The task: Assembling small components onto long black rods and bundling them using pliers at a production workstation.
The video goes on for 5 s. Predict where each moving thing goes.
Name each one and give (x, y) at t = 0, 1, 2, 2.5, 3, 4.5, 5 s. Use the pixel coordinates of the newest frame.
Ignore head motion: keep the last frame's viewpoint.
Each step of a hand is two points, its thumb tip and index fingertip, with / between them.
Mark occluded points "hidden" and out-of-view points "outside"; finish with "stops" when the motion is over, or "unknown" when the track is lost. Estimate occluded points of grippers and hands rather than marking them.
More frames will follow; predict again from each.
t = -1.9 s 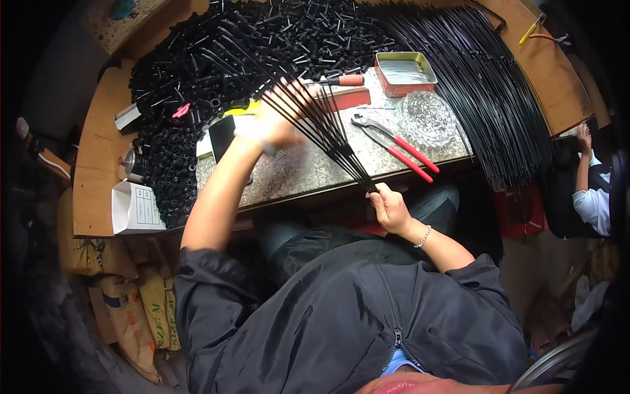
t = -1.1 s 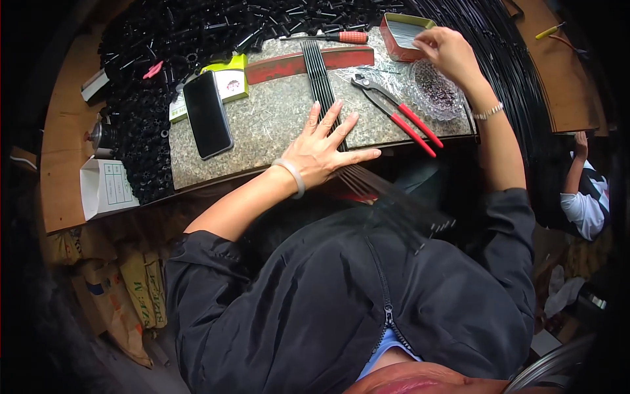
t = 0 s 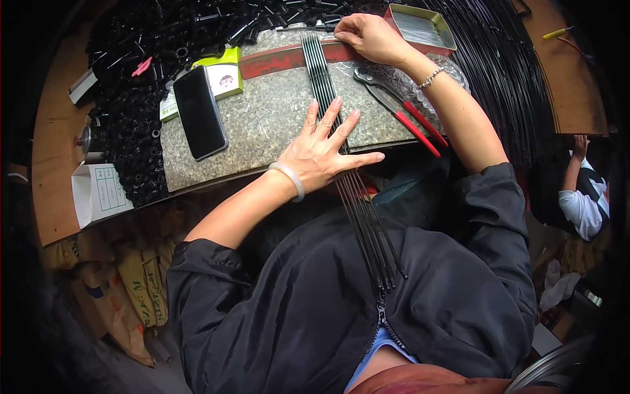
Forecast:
thin metal wire: (328, 37) (322, 38) (319, 38) (316, 38) stops
right hand: (339, 35)/(339, 32) (332, 34)/(334, 32) (329, 34)/(331, 32) (324, 36)/(327, 32) (320, 36)/(322, 27) (325, 30)/(330, 32) (328, 27)/(330, 27)

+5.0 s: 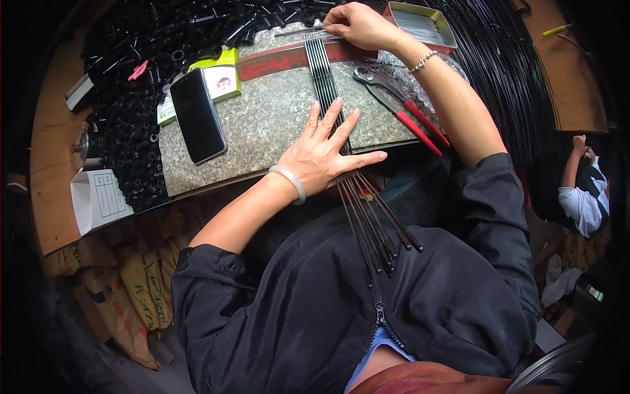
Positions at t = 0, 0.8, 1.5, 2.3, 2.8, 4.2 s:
bundle of long black rods: (346, 167) (347, 168) (348, 166) (356, 171) (363, 180) (363, 174)
thin metal wire: (311, 38) (310, 38) (312, 39) (338, 74) (353, 84) (352, 87)
thin metal wire: hidden hidden hidden hidden (420, 224) (411, 237)
left hand: (347, 161)/(387, 155) (347, 160)/(387, 155) (346, 164)/(385, 154) (400, 206)/(425, 172) (394, 220)/(411, 190) (399, 225)/(400, 196)
right hand: (326, 26)/(328, 26) (325, 27)/(327, 27) (347, 4)/outside (438, 39)/(433, 28) (436, 225)/(444, 218) (427, 236)/(441, 232)

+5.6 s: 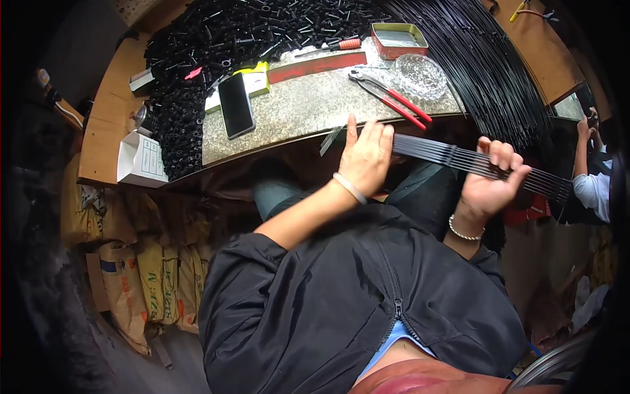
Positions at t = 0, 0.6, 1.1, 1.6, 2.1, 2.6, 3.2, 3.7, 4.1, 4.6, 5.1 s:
bundle of long black rods: (451, 156) (411, 140) (369, 127) (377, 214) (379, 208) (381, 210) (375, 219) stops
thin metal wire: (329, 141) hidden hidden (385, 119) (389, 113) (392, 115) (377, 121) (359, 125) stops
thin metal wire: hidden hidden hidden (386, 124) (389, 119) (392, 122) (377, 126) (362, 131) stops
black plastic sleeve (umbrella runner): hidden hidden hidden hidden hidden (302, 29) (315, 99) (293, 136) (295, 129) (303, 127) (303, 126)
black plastic pointed peg: hidden hidden hidden hidden hidden hidden hidden (316, 135) (321, 126) (334, 123) (334, 124)
left hand: (391, 153)/(387, 127) (353, 115)/(343, 91) (370, 47)/(363, 31) (347, 91)/(354, 71) (287, 39)/(283, 32) (306, 30)/(299, 29) (323, 107)/(314, 102) (310, 134)/(327, 130) (309, 123)/(330, 122) (326, 120)/(334, 109) (327, 122)/(335, 107)
right hand: (531, 168)/(511, 170) (345, 138)/(343, 124) (352, 168)/(347, 168) (380, 126)/(362, 146) (380, 122)/(363, 141) (382, 125)/(365, 144) (371, 137)/(361, 149) (356, 147)/(354, 156) (358, 149)/(355, 158) (355, 150)/(345, 153) (355, 149)/(339, 146)

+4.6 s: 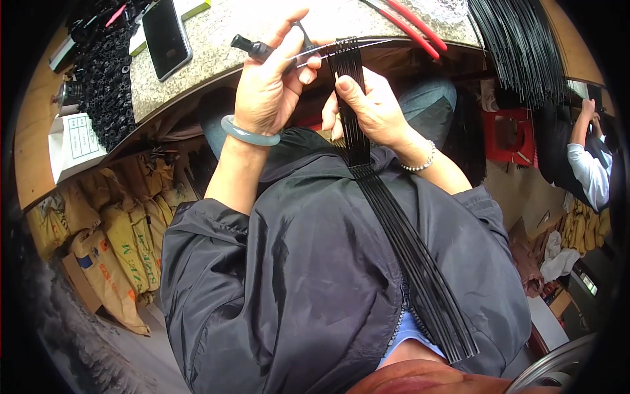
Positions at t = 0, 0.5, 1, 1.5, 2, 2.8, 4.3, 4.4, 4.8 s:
black plastic sleeve (umbrella runner): (254, 48) (254, 48) (265, 47) (264, 54) (256, 69) (272, 63) (303, 6) (310, 13) (319, 17)
black plastic pointed peg: (304, 38) (304, 40) (303, 38) (319, 40) (325, 44) (324, 43) (325, 45) (325, 47) (328, 50)
left hand: (292, 35)/(304, 18) (294, 37)/(306, 16) (297, 41)/(307, 36) (310, 48)/(321, 45) (291, 56)/(319, 44) (326, 64)/(329, 47) (300, 2)/(336, 7) (298, 6)/(331, 9) (311, 20)/(322, 15)
right hand: (338, 78)/(320, 80) (339, 77)/(312, 70) (339, 82)/(324, 88) (339, 83)/(321, 88) (339, 86)/(319, 82) (350, 76)/(320, 89) (346, 73)/(331, 121) (347, 73)/(331, 121) (352, 72)/(332, 118)

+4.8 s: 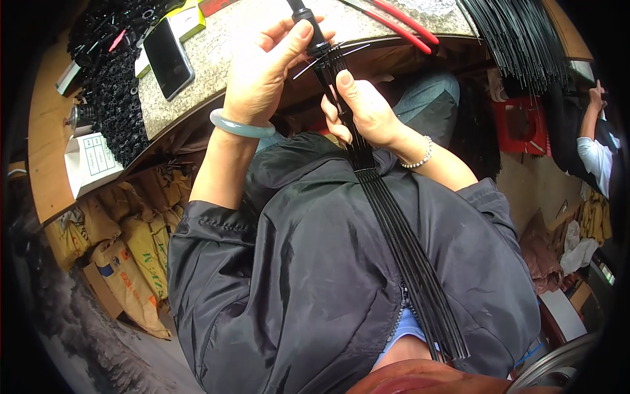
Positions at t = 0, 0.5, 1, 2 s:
left hand: (297, 26)/(310, 19) (292, 34)/(309, 27) (310, 41)/(325, 38) (343, 85)/(334, 38)

